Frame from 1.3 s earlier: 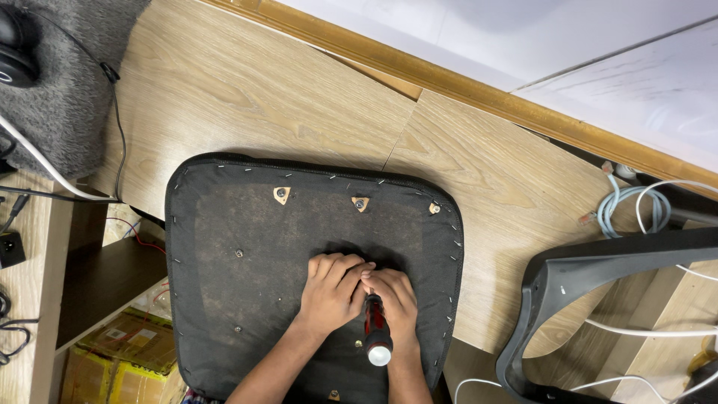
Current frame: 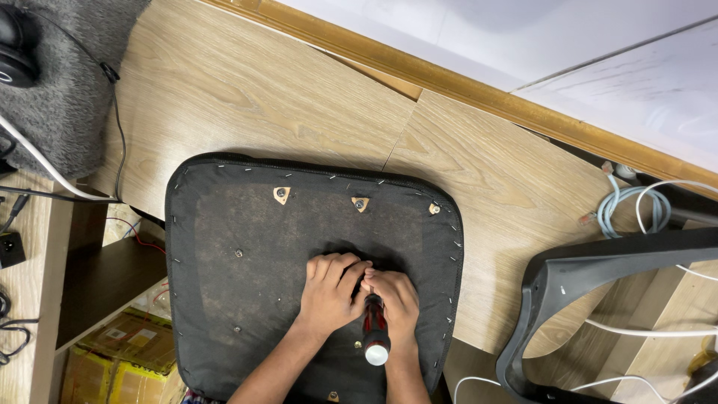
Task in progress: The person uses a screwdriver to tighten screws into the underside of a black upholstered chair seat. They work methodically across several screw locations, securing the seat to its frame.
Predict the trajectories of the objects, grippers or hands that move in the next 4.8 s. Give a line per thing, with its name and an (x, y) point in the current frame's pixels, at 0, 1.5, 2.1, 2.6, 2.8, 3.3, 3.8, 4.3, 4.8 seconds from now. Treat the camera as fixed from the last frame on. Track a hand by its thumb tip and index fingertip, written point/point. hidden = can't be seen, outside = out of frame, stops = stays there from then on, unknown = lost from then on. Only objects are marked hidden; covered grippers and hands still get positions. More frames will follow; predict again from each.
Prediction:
red and black screwdriver: (375, 325) (397, 318) (388, 325) (392, 314) (395, 316) (395, 323) (372, 328) (382, 326) (389, 328)

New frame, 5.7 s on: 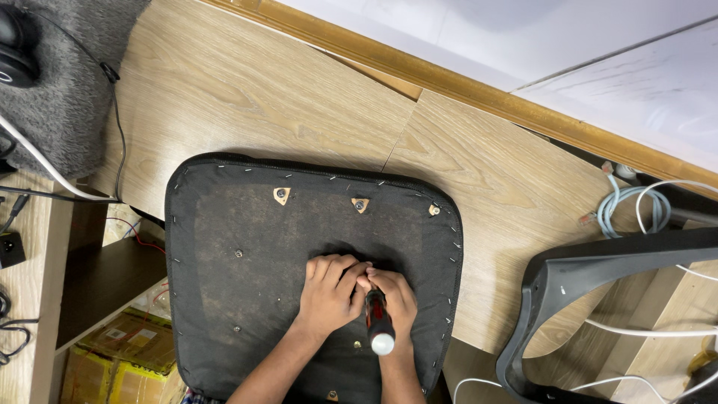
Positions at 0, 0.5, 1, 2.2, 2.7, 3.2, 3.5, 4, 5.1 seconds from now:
red and black screwdriver: (378, 316) (379, 302) (382, 319) (386, 314) (397, 307) (396, 318) (383, 321) (399, 320) (394, 319)

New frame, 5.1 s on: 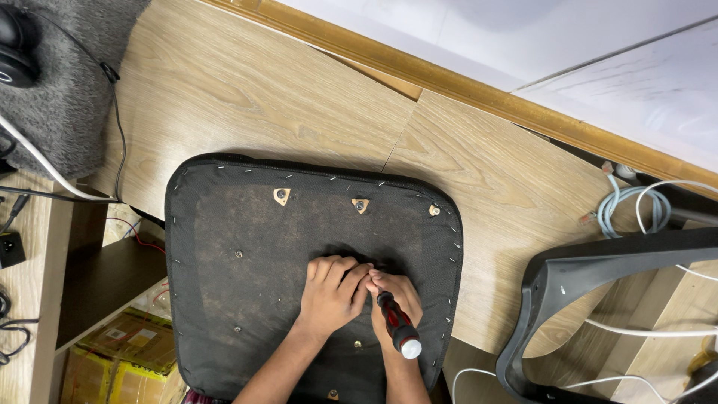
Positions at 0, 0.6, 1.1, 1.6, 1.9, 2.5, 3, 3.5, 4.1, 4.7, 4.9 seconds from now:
red and black screwdriver: (395, 319) (405, 311) (404, 317) (395, 321) (395, 321) (374, 318) (394, 321) (399, 309) (383, 327) (380, 290) (395, 302)
right hand: (370, 280)/(375, 276) (372, 279)/(373, 274) (371, 282)/(372, 275) (362, 285)/(370, 276) (359, 315)/(377, 304) (341, 325)/(358, 312) (366, 305)/(378, 308) (368, 307)/(380, 310) (345, 318)/(365, 307) (349, 274)/(365, 280) (364, 277)/(377, 282)

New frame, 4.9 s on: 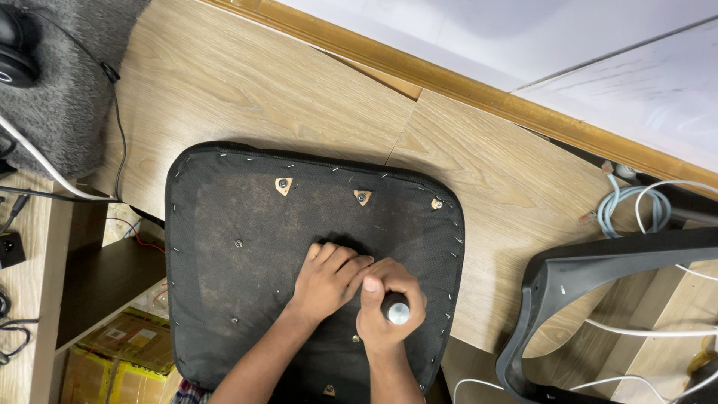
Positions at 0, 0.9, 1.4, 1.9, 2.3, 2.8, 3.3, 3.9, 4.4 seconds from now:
red and black screwdriver: (393, 301) (372, 304) (385, 308) (352, 325) (363, 323) (366, 312) (374, 326) (380, 330) (370, 325)
right hand: (362, 276)/(375, 281) (347, 307)/(354, 303) (391, 306)/(367, 308) (330, 351)/(346, 327) (359, 337)/(347, 313) (344, 321)/(355, 315) (364, 335)/(358, 317) (364, 348)/(376, 337) (350, 340)/(349, 324)

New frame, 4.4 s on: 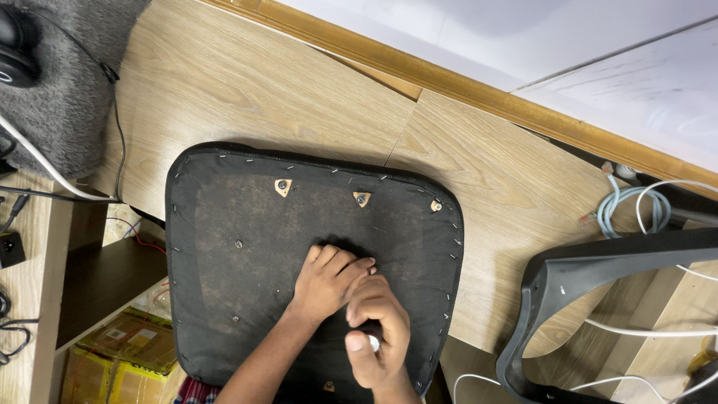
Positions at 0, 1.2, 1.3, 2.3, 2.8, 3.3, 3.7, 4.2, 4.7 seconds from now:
red and black screwdriver: (370, 325) (405, 305) (415, 301) (381, 312) (391, 298) (392, 284) (408, 298) (406, 276) (396, 293)
left hand: (372, 271)/(372, 261) (372, 270)/(369, 260) (373, 270)/(369, 260) (368, 271)/(368, 260) (369, 270)/(366, 262) (364, 271)/(357, 267) (372, 270)/(368, 260) (368, 269)/(363, 263) (361, 273)/(355, 267)
right hand: (351, 340)/(349, 324) (409, 310)/(387, 303) (436, 304)/(405, 299) (367, 314)/(362, 313) (400, 303)/(373, 292) (381, 294)/(366, 294) (421, 298)/(396, 293) (401, 279)/(389, 287) (386, 297)/(375, 294)

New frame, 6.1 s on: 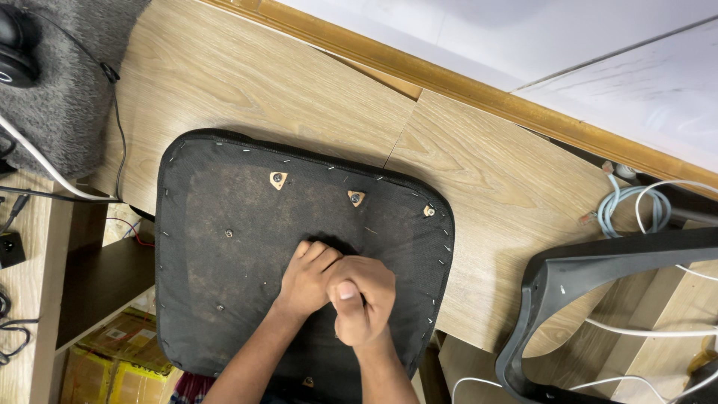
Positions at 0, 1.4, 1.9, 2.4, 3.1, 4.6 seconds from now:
red and black screwdriver: (356, 293) (369, 295) (342, 304) (351, 311) (390, 267) (354, 314)
left hand: (349, 269)/(344, 268) (352, 268)/(348, 265) (348, 273)/(352, 264) (354, 264)/(351, 264) (358, 268)/(352, 265) (228, 225)/(188, 205)
right hand: (341, 284)/(338, 299) (358, 300)/(347, 297) (319, 303)/(327, 311) (333, 315)/(334, 312) (379, 271)/(371, 259) (347, 265)/(352, 276)

